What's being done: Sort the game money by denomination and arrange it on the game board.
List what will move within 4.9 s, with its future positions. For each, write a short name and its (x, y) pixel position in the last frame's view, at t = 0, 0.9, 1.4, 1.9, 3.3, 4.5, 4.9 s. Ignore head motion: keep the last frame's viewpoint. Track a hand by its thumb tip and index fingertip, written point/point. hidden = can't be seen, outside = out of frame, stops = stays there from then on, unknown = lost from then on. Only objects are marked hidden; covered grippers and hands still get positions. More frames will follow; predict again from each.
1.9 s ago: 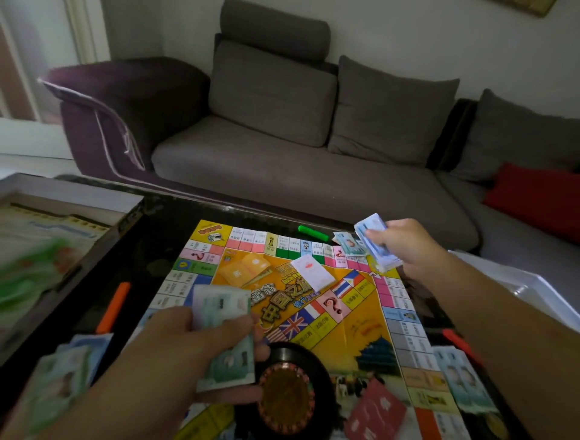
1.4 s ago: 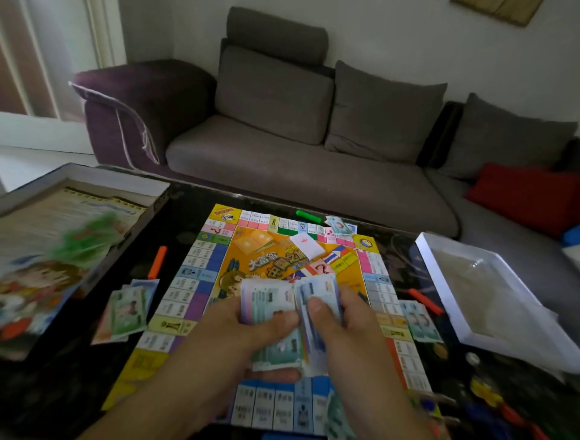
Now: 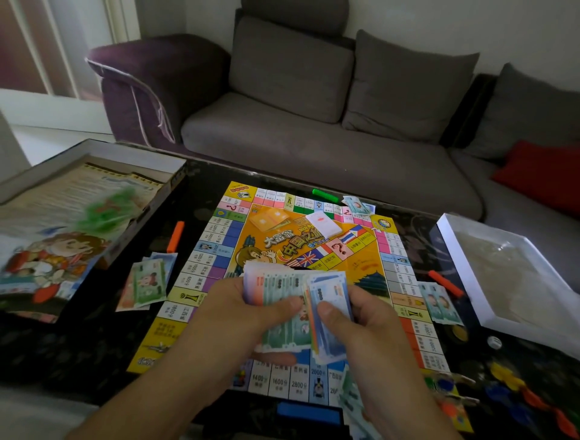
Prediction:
blue-topped stack of game money: (330, 315) (158, 262) (157, 263) (274, 256) (349, 310) (359, 310) (362, 311)
mixed stack of game money: (276, 308) (73, 197) (84, 201) (211, 256) (302, 306) (297, 305) (297, 306)
left hand: (299, 304)/(300, 293) (84, 176)/(85, 179) (98, 180)/(98, 178) (237, 248)/(237, 242) (317, 307)/(325, 295) (311, 307)/(318, 300) (318, 311)/(319, 299)
right hand: (321, 304)/(309, 289) (162, 270)/(163, 266) (157, 267)/(159, 263) (267, 237)/(255, 226) (337, 295)/(326, 285) (354, 300)/(337, 290) (354, 299)/(340, 291)

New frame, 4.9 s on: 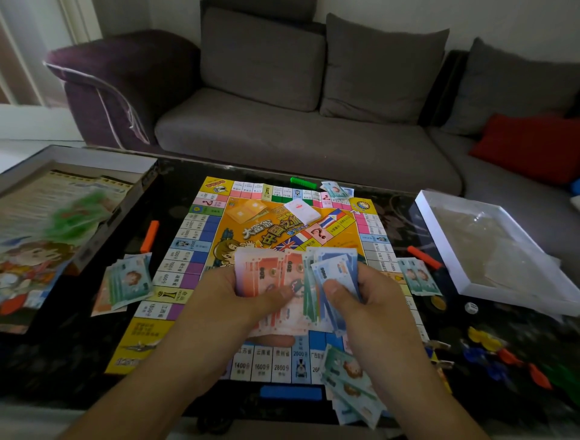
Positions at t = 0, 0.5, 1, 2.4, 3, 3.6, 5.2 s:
blue-topped stack of game money: (333, 289) (333, 300) (367, 351) (337, 318) (447, 254) (438, 246) (338, 271)
mixed stack of game money: (268, 290) (269, 296) (254, 296) (280, 312) (276, 307) (281, 297) (255, 285)
red game banknotes: hidden hidden hidden hidden (419, 260) (418, 276) (418, 276)
left hand: (289, 292)/(290, 281) (293, 302)/(294, 287) (275, 299)/(279, 289) (304, 313)/(306, 302) (302, 297)/(304, 300) (292, 299)/(301, 286) (286, 272)/(289, 277)
right hand: (325, 277)/(310, 271) (331, 292)/(313, 279) (368, 349)/(366, 353) (334, 307)/(320, 292) (445, 257)/(438, 254) (430, 241)/(424, 238) (329, 262)/(317, 261)

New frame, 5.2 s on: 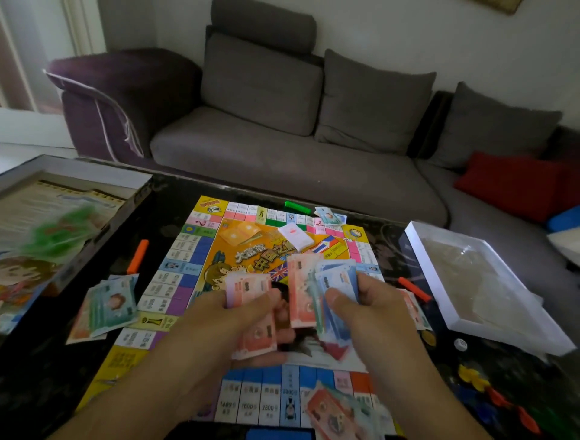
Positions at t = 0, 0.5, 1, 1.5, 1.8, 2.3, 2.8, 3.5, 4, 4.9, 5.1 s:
blue-topped stack of game money: (335, 301) (325, 298) (314, 294) (303, 291) (293, 314) (288, 316) (227, 282) (124, 298) (260, 270) (320, 337) (326, 338)
mixed stack of game money: (251, 313) (250, 304) (249, 295) (248, 286) (241, 315) (229, 312) (114, 258) (56, 231) (197, 281) (266, 330) (262, 328)
red game banknotes: (303, 289) (318, 236) (325, 213) stops
red game banknotes: hidden hidden hidden hidden hidden hidden (208, 284) (116, 307) (111, 300) stops

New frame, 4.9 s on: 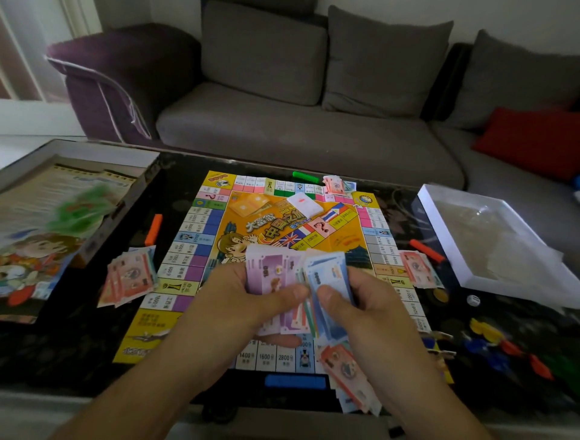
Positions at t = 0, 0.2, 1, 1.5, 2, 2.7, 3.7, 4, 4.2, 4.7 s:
blue-topped stack of game money: (328, 295) (335, 296) (341, 308) (330, 316) (340, 305) (329, 308) (381, 333) (367, 358) (376, 352) (370, 304)
mixed stack of game money: (275, 289) (271, 289) (268, 299) (284, 310) (275, 297) (269, 293) (269, 298) (278, 305) (279, 308) (286, 309)
purple game banknotes: hidden hidden hidden hidden hidden hidden (354, 350) (358, 390) (353, 381) (353, 381)
left hand: (304, 291)/(313, 281) (299, 290)/(307, 283) (303, 300)/(309, 288) (301, 310)/(317, 302) (296, 304)/(301, 288) (296, 308)/(296, 294) (287, 301)/(289, 293) (294, 314)/(296, 302) (299, 315)/(295, 302) (321, 316)/(317, 307)
right hand: (323, 285)/(305, 273) (330, 286)/(313, 275) (335, 298)/(321, 285) (327, 303)/(314, 288) (336, 296)/(324, 279) (324, 299)/(313, 280) (371, 329)/(374, 341) (364, 355)/(365, 360) (372, 351)/(371, 359) (367, 290)/(356, 287)

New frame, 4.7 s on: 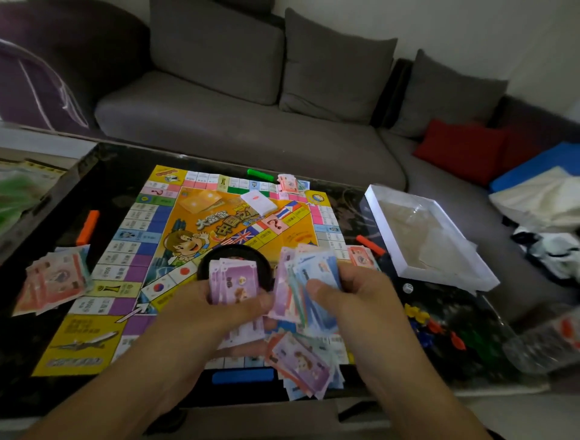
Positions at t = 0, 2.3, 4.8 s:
blue-topped stack of game money: (316, 290) (302, 176) hidden
mixed stack of game money: (237, 300) (185, 216) hidden
purple game banknotes: (285, 284) (369, 260) (369, 260)
left hand: (271, 305)/(268, 296) (198, 211)/(205, 206) unknown
right hand: (314, 278)/(304, 275) (298, 175)/(302, 178) unknown

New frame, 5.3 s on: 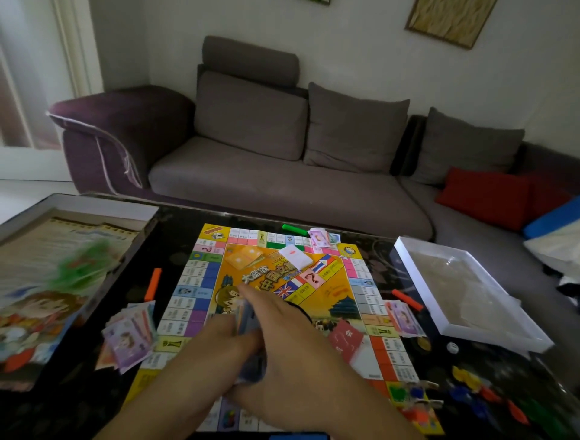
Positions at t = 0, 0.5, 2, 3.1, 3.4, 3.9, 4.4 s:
blue-topped stack of game money: hidden hidden (300, 340) (369, 333) (408, 335) (412, 349) (381, 351)
grey game banknotes: hidden hidden (268, 331) (293, 357) (344, 409) (358, 426) (358, 426)

